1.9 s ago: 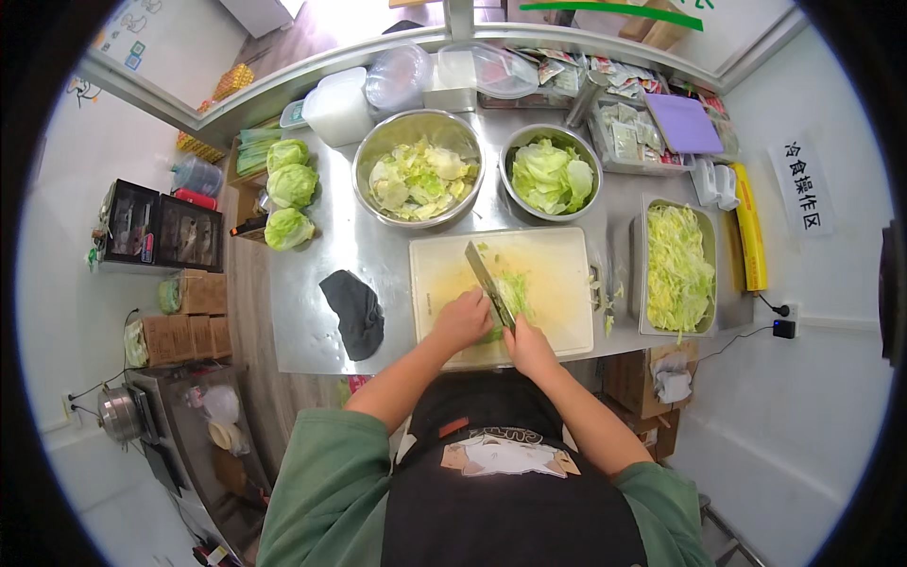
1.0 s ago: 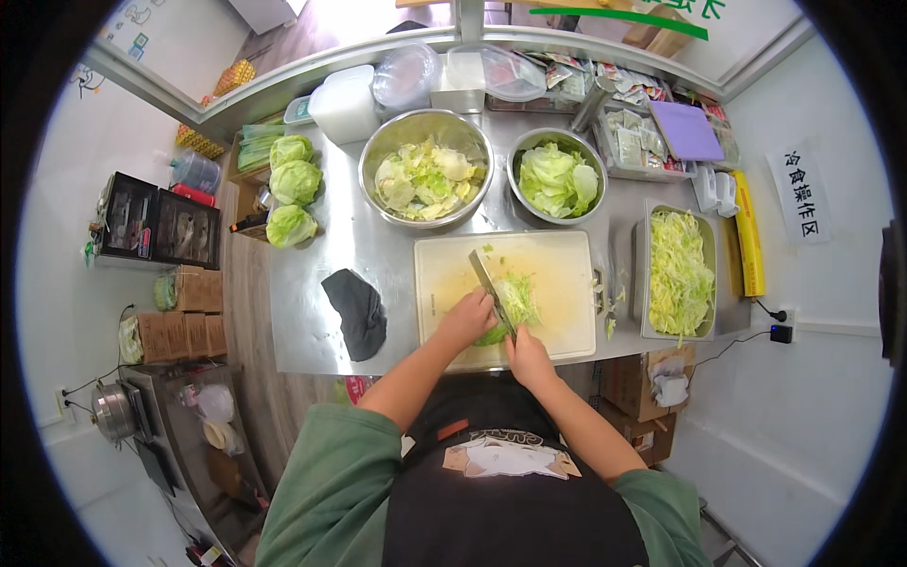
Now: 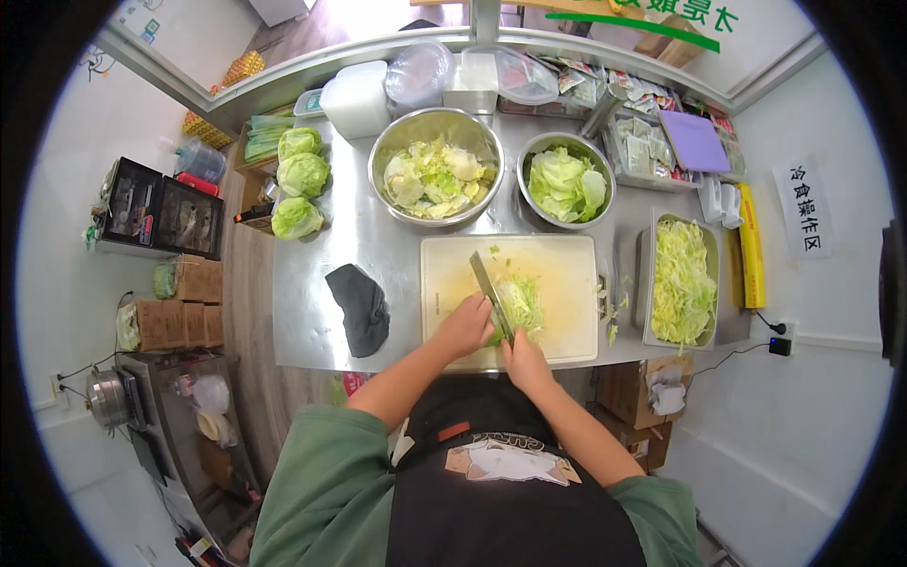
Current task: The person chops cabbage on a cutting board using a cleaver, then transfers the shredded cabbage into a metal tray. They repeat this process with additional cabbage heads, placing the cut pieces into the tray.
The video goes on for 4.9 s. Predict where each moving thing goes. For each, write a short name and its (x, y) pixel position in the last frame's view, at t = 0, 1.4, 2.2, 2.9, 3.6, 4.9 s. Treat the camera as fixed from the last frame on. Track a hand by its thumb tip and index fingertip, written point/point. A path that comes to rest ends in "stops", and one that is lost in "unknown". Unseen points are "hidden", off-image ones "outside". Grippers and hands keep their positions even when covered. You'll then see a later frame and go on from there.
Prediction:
cleaver with wooden handle: (492, 295) (496, 296) (506, 305) (506, 301) (503, 310) (506, 316)
bunch of cabbage leaves: (512, 310) (513, 310) (520, 310) (529, 306) stops
right hand: (503, 342)/(514, 340) (509, 347)/(522, 344) (524, 348)/(534, 344) (520, 348)/(531, 344) (520, 352)/(531, 348) (524, 361)/(536, 357)

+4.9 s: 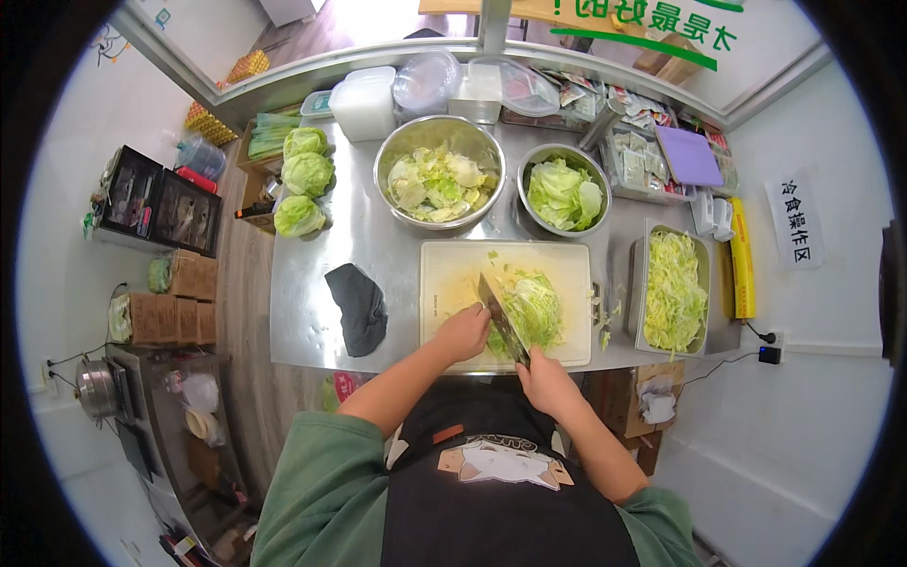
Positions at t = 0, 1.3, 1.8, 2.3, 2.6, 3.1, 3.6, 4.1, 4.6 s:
cleaver with wooden handle: (503, 319) (499, 318) (487, 304) (500, 322) (490, 310) (502, 326) (493, 316) (483, 302) (588, 295)
left hand: (487, 327)/(484, 321) (484, 326)/(483, 322) (486, 328)/(484, 322) (487, 326)/(485, 322) (487, 326)/(484, 324) (485, 326)/(483, 323) (485, 324)/(482, 321) (483, 327)/(479, 325) (484, 326)/(467, 311)
right hand: (519, 364)/(531, 360) (517, 365)/(529, 360) (504, 350)/(516, 346) (517, 370)/(530, 366) (502, 357)/(513, 354) (520, 374)/(534, 371) (507, 362)/(520, 360) (491, 349)/(503, 347) (593, 346)/(601, 329)

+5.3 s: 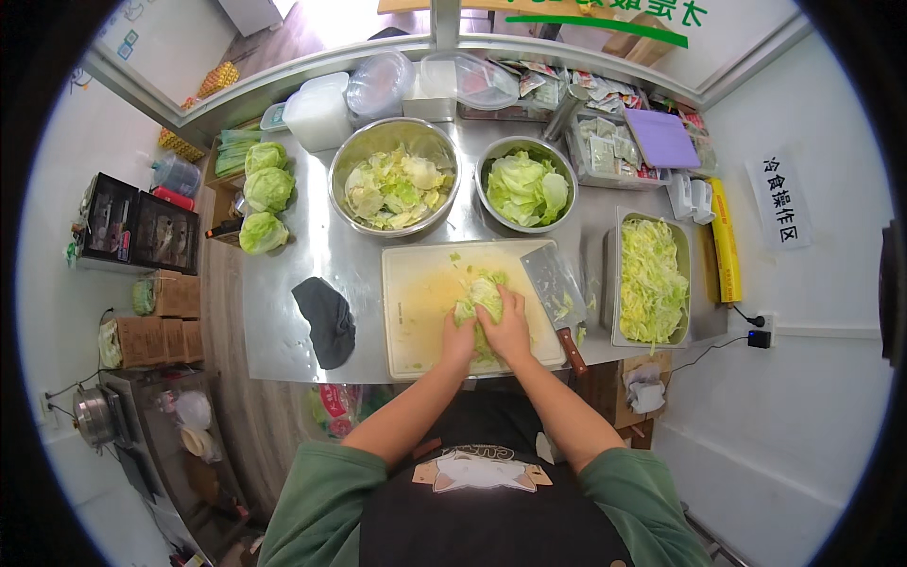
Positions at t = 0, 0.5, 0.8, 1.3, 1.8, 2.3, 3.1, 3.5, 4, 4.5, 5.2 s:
bunch of cabbage leaves: (480, 302) (498, 289) (600, 288) (632, 282) (652, 273) hidden hidden hidden hidden hidden hidden
left hand: (475, 318)/(455, 309) (488, 304)/(473, 289) (590, 297)/(572, 279) (629, 299)/(600, 272) (670, 273)/(639, 270) (640, 271)/(624, 272) (625, 331)/(630, 301) (632, 293)/(631, 273) (623, 321)/(632, 294) (611, 317)/(616, 299) (621, 336)/(631, 312)
right hand: (481, 309)/(502, 287) (505, 294)/(522, 274) (612, 288)/(625, 271) (640, 283)/(656, 262) (667, 272)/(661, 269) (673, 274)/(668, 266) (648, 281)/(658, 242) (659, 303)/(661, 273) (641, 294)/(645, 259) (646, 313)/(647, 280) (645, 312)/(648, 285)

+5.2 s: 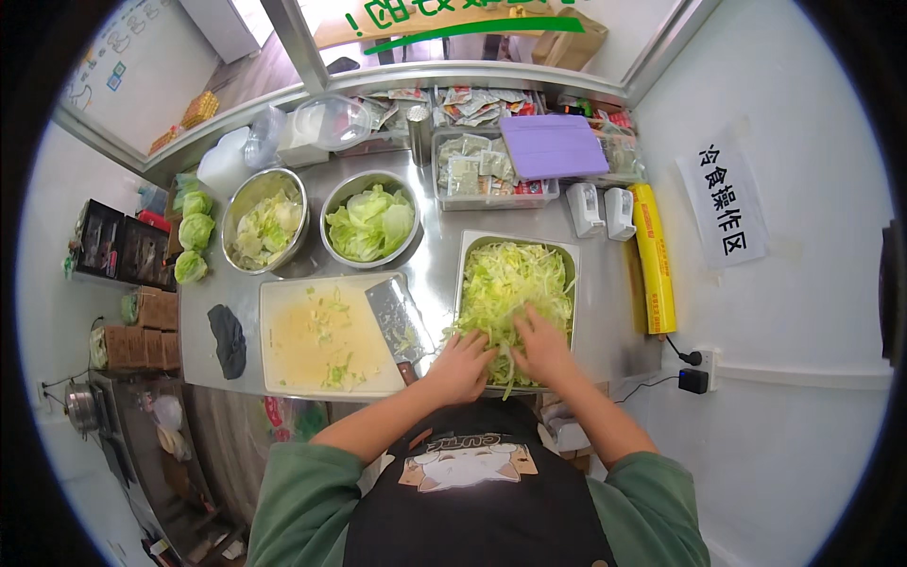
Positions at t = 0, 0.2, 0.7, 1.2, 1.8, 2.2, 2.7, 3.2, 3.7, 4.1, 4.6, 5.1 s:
cleaver with wooden handle: (398, 325) (398, 325) (398, 325) (398, 325) (398, 325) (398, 325) (398, 325) (402, 312) (368, 349) (377, 380) (425, 366) (478, 381)
small cabbage scraps: (336, 349) (336, 349) (336, 349) (336, 349) (336, 349) (336, 349) (332, 333) (343, 343) (339, 341) (357, 353) (422, 343) hidden
left hand: (480, 373)/(494, 348) (488, 366)/(491, 338) (483, 364)/(489, 346) (481, 343)/(487, 327) (455, 326)/(454, 323) (486, 345)/(493, 329) (371, 349)/(365, 335) (332, 354)/(329, 342) (327, 333)/(322, 312) (345, 356)/(338, 335) (421, 348)/(430, 326) (426, 289)/(430, 281)
right hand: (517, 347)/(520, 317) (525, 354)/(527, 332) (522, 329)/(516, 303) (530, 333)/(528, 317) (529, 333)/(535, 306) (508, 365)/(503, 346) (430, 387)/(422, 366) (424, 367)/(428, 344) (390, 395)/(400, 389) (386, 423)/(391, 425) (410, 414)/(414, 414) (461, 440)/(479, 429)

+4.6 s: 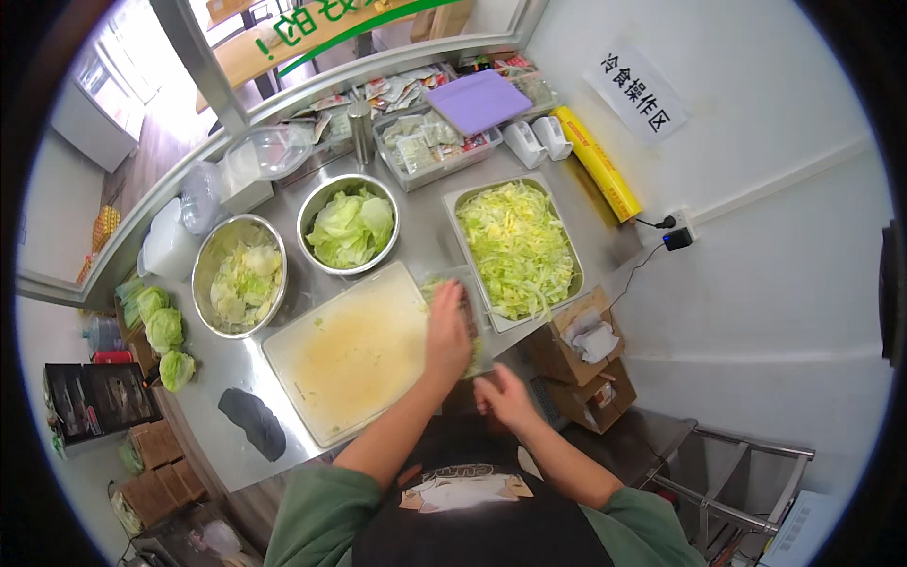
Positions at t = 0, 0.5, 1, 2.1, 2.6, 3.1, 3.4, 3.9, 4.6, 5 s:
cleaver with wooden handle: (469, 329) (529, 313) (368, 364) (383, 362) stops
metal tray of shredded cabbage: (516, 248) (516, 248) (516, 248) (552, 334) (548, 544) outside outside (641, 566) stops
left hand: (459, 313)/(458, 288) (437, 258)/(436, 251) (275, 424)/(272, 422) (335, 358)/(328, 346) (438, 357)/(441, 352) (427, 413)/(416, 407) (447, 442)/(443, 435) (494, 474)/(490, 468) (457, 530)/(453, 524) (427, 537)/(423, 531)
right hand: (477, 381)/(478, 380) (536, 374)/(544, 357) (412, 381)/(397, 371) (531, 371)/(528, 367) (481, 551)/(478, 551) outside outside outside outside outside

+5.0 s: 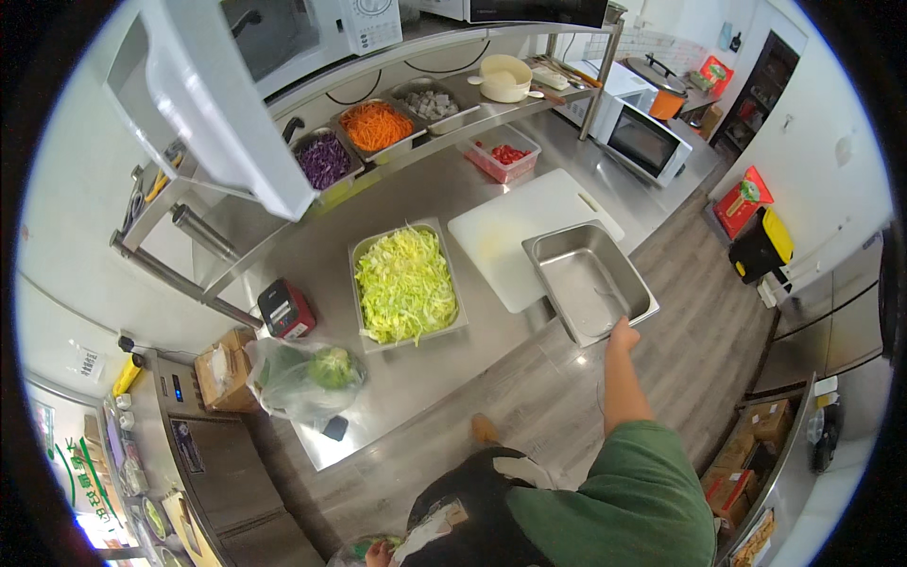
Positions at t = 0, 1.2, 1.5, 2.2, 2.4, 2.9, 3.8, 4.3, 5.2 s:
empty metal tray: (590, 281) (598, 347) (613, 306) (568, 242) (567, 237) (652, 273) outside outside outside
left hand: (380, 541)/(380, 539) (501, 382)/(487, 383) (498, 335)/(481, 334) (464, 237)/(455, 231) (455, 222)/(449, 218) (548, 202)/(534, 194) (674, 528)/(677, 520) outside outside
right hand: (623, 318)/(618, 328) (624, 352)/(621, 353) (619, 322)/(617, 323) (574, 254)/(575, 255) (572, 249)/(579, 248) (641, 292)/(647, 297) (473, 520)/(464, 513) (446, 490)/(442, 481) (374, 498)/(380, 496)

